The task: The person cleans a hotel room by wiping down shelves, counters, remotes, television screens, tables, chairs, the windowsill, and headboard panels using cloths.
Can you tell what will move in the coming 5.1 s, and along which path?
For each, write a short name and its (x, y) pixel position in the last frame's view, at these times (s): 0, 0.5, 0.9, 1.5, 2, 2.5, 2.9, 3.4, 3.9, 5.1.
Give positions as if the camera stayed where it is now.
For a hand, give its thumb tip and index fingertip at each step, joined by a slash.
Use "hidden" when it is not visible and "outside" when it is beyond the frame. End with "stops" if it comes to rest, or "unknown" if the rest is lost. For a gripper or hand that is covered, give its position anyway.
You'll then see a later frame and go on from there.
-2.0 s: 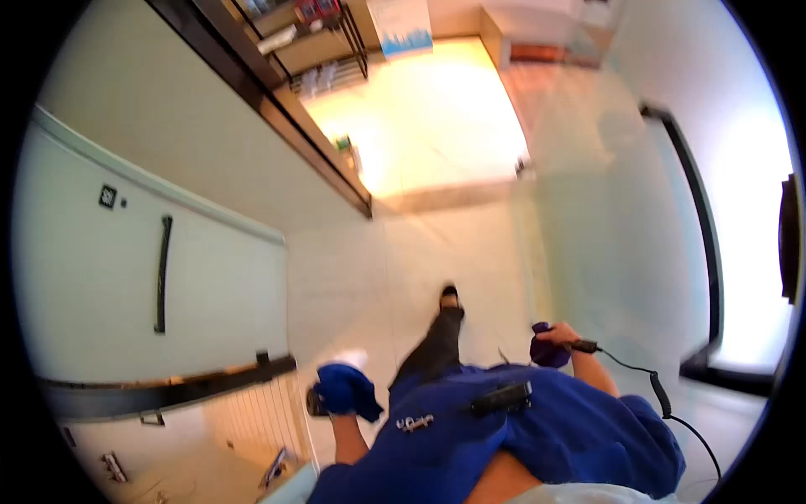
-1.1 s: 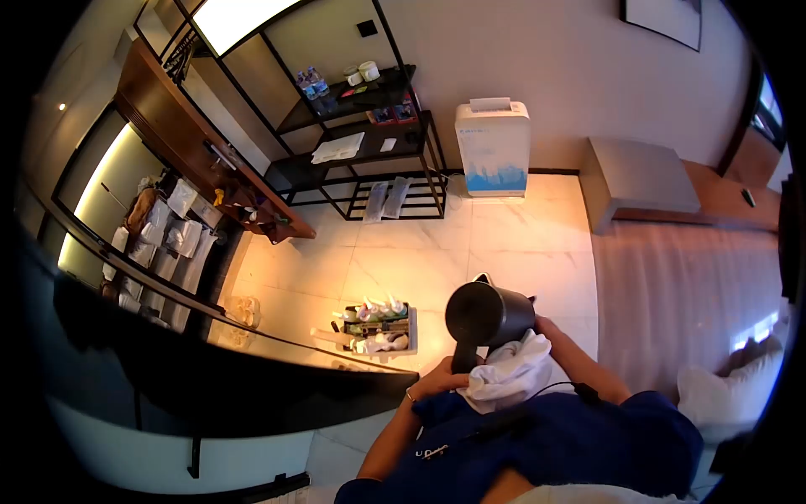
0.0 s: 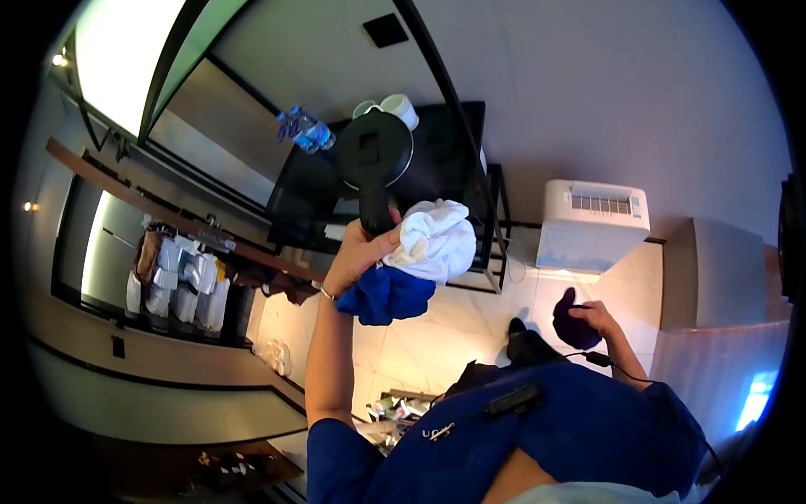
black electric kettle: (374, 154) (409, 140) (396, 125) (415, 112) (410, 120) (410, 120) (410, 120) (410, 120) (410, 120) (394, 152)
white towel: (435, 239) (435, 199) (422, 182) (440, 174) (434, 175) (345, 223) (390, 233) (362, 235) (318, 242) (398, 244)
blue cloth: (388, 295) (416, 251) (403, 220) (392, 195) (388, 197) (323, 262) (386, 265) (349, 258) (293, 241) (378, 267)
purple cloth: (574, 323) (476, 194) (446, 196) (548, 188) (555, 149) (458, 124) (496, 133) (538, 201) (521, 207) (375, 87)
black smartphone: hidden (381, 173) (381, 173) (381, 173) (381, 173) (381, 173) (380, 195) (356, 206) (303, 194) (310, 203)
black tray with cups and tea packets: (393, 159) (393, 159) (393, 159) (393, 159) (393, 159) (393, 159) (393, 159) (393, 159) (393, 159) (385, 193)
left hand: (404, 231)/(402, 221) (439, 201)/(432, 187) (417, 162)/(417, 160) (404, 141)/(412, 140) (394, 144)/(403, 144) (320, 212)/(331, 209) (437, 245)/(429, 209) (380, 231)/(376, 211) (310, 214)/(303, 193) (397, 235)/(384, 228)
right hand: (566, 311)/(572, 309) (444, 180)/(421, 120) (421, 186)/(395, 137) (548, 170)/(547, 152) (550, 109)/(552, 104) (460, 121)/(454, 105) (506, 123)/(506, 116) (531, 181)/(532, 174) (516, 185)/(519, 177) (380, 90)/(371, 78)

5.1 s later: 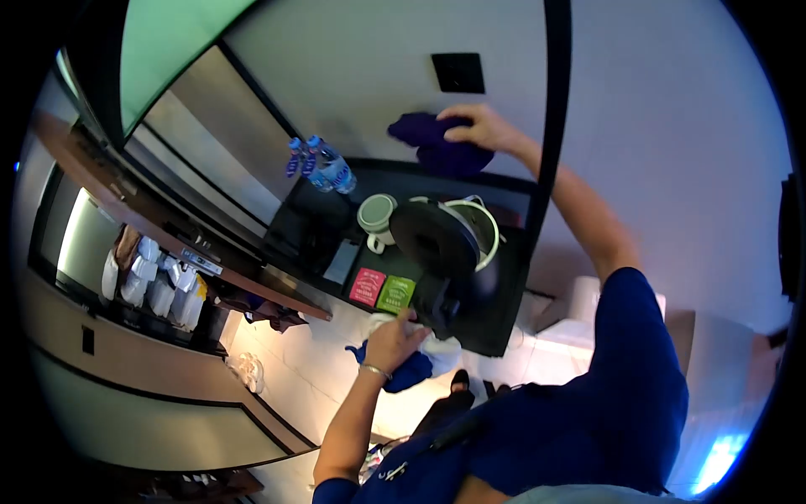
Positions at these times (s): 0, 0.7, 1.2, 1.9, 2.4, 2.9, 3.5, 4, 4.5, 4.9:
black electric kettle: (456, 252) (475, 251) (469, 215) (462, 214) stops
white towel: (428, 346) (454, 358) (422, 360) (287, 421) (276, 403) (222, 333) (216, 291) (208, 291) stops
blue cloth: (401, 368) (394, 345) (394, 314) (285, 456) (259, 439) (243, 379) (230, 297) (216, 301) (228, 308) (326, 302)
purple cloth: (441, 142) (566, 253) (550, 331) (407, 270) (366, 265) (376, 264) (376, 264) (376, 264) (386, 247) (453, 311)
black tray with cups and tea packets: (422, 277) (434, 277) (432, 240) (429, 231) stops
left hand: (429, 336)/(414, 322) (434, 312)/(422, 303) (446, 279)/(425, 276) (298, 435)/(312, 427) (279, 416)/(296, 407) (239, 356)/(246, 351) (220, 289)/(222, 288) (211, 297)/(215, 296) (228, 285)/(249, 290) (343, 267)/(358, 270)
right hand: (446, 149)/(437, 127) (572, 297)/(568, 283) (552, 325)/(552, 300) (409, 255)/(411, 236) (369, 246)/(374, 230) (327, 237)/(341, 215) (286, 267)/(301, 252) (337, 274)/(355, 254) (375, 257)/(380, 232) (437, 301)/(471, 275)

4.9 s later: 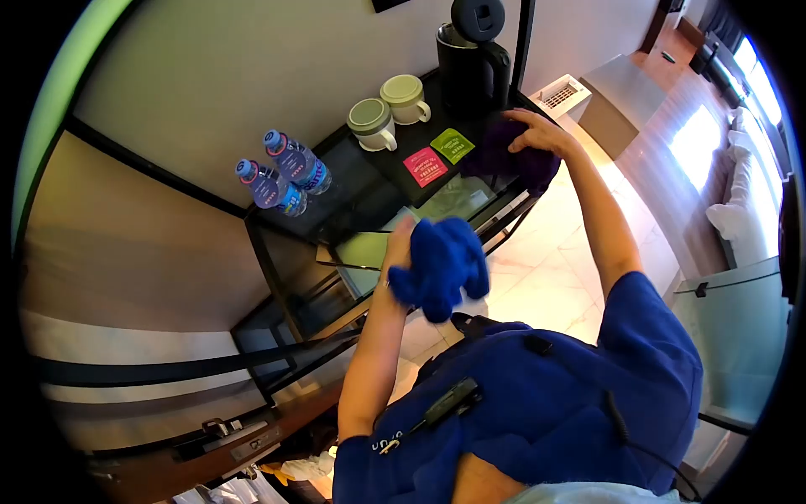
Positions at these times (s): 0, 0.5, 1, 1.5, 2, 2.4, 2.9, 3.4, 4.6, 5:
blue cloth: (441, 266) (444, 234) (403, 257) (488, 170) (503, 239) (315, 292) (353, 251) (293, 283) (312, 458) (318, 447)
purple cloth: (514, 154) (508, 157) (552, 168) (578, 226) (554, 292) (412, 269) (433, 240) (443, 282) (199, 460) (188, 456)
black smartphone: (356, 249) (356, 249) (356, 249) (356, 249) (356, 249) (342, 250) (396, 210) (392, 201) stops
left hand: (424, 210)/(426, 210) (418, 181)/(396, 173) (384, 201)/(395, 202) (534, 183)/(515, 146) (529, 244)/(535, 236) (336, 286)/(315, 277) (351, 233)/(334, 219) (290, 263)/(284, 257) (299, 452)/(287, 451) (301, 437)/(297, 436)
right hand: (512, 143)/(502, 113) (510, 136)/(508, 111) (564, 166)/(562, 145) (596, 230)/(590, 210) (570, 269)/(554, 256) (387, 268)/(359, 235) (416, 229)/(396, 197) (433, 273)/(406, 263) (165, 465)/(159, 457) (194, 468)/(175, 460)

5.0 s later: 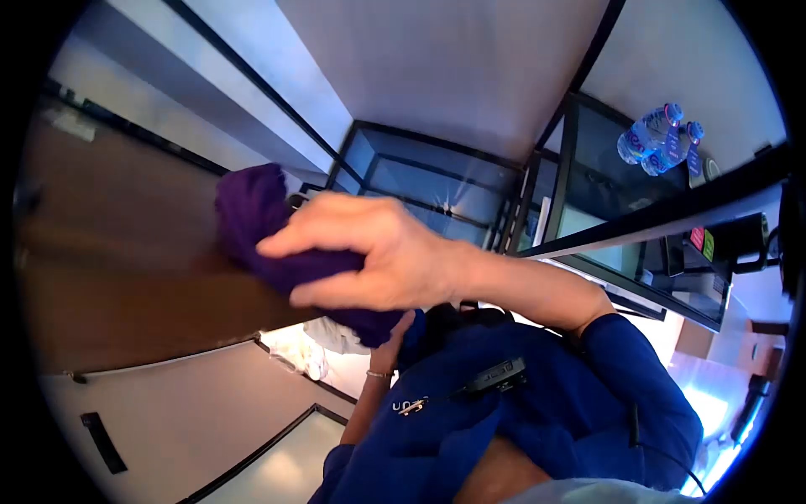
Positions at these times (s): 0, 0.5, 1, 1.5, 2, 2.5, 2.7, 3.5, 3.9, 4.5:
blue cloth: (413, 338) (445, 305) (417, 201) (351, 186) (419, 144) (418, 177) (372, 198) (471, 220) (482, 248) (516, 193)
purple cloth: (292, 246) (340, 188) (470, 271) (499, 295) (493, 302) (495, 308) (497, 313) (506, 330) (507, 338) (562, 300)
left hand: (413, 315)/(390, 301) (429, 287)/(432, 284) (411, 183)/(405, 190) (350, 177)/(328, 187) (432, 144)/(417, 134) (418, 180)/(419, 177) (380, 195)/(371, 193) (475, 219)/(477, 212) (489, 228)/(486, 219) (518, 220)/(532, 214)
right hand: (310, 292)/(274, 244) (369, 223)/(356, 189) (477, 280)/(475, 258) (499, 300)/(504, 289) (494, 311)/(499, 297) (495, 318)/(499, 304) (497, 322)/(499, 308) (508, 335)/(510, 320) (512, 340)/(518, 321) (567, 287)/(574, 263)

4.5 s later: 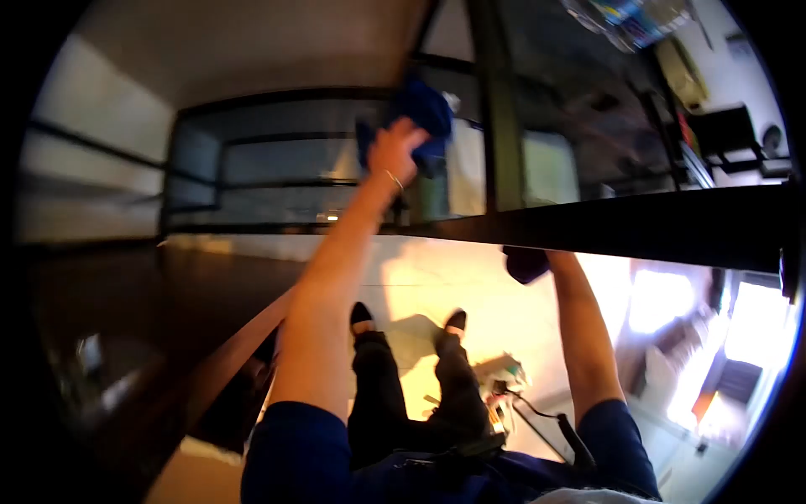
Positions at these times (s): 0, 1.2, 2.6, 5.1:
blue cloth: (413, 123) (571, 137) (573, 260) hidden
purple cloth: (525, 262) (631, 284) (610, 267) hidden
left hand: (426, 163)/(447, 148) (564, 156)/(563, 139) (576, 260)/(581, 219) unknown
right hand: (528, 242)/(528, 205) (632, 264)/(645, 233) (612, 250)/(610, 219) unknown

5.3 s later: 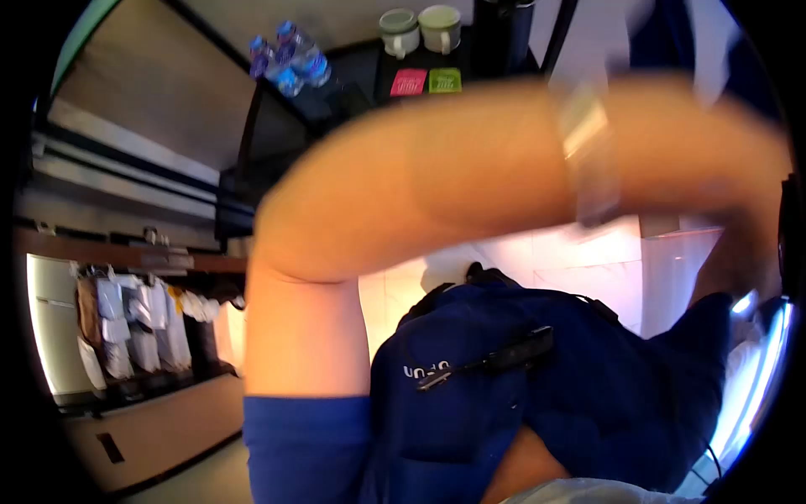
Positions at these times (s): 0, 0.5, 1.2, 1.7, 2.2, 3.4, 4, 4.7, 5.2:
blue cloth: (667, 44) (383, 345) (369, 295) (371, 264) (370, 257) (371, 259) (387, 261) (435, 319) (497, 232)
purple cloth: hidden (465, 276) (382, 160) (378, 236) (481, 210) (476, 222) (439, 216) (525, 291) (585, 313)
left hand: (680, 322)/(710, 273) (376, 313)/(386, 328) (361, 311)/(359, 311) (362, 271)/(366, 276) (364, 261)/(367, 265) (366, 261)/(368, 264) (378, 261)/(382, 263) (417, 312)/(425, 308) (466, 170)/(457, 133)
right hand: (734, 154)/(728, 145) (459, 260)/(458, 259) (377, 160)/(379, 158) (374, 218)/(365, 220) (481, 221)/(479, 217) (461, 212)/(457, 204) (440, 216)/(433, 199) (533, 287)/(528, 279) (590, 309)/(588, 298)

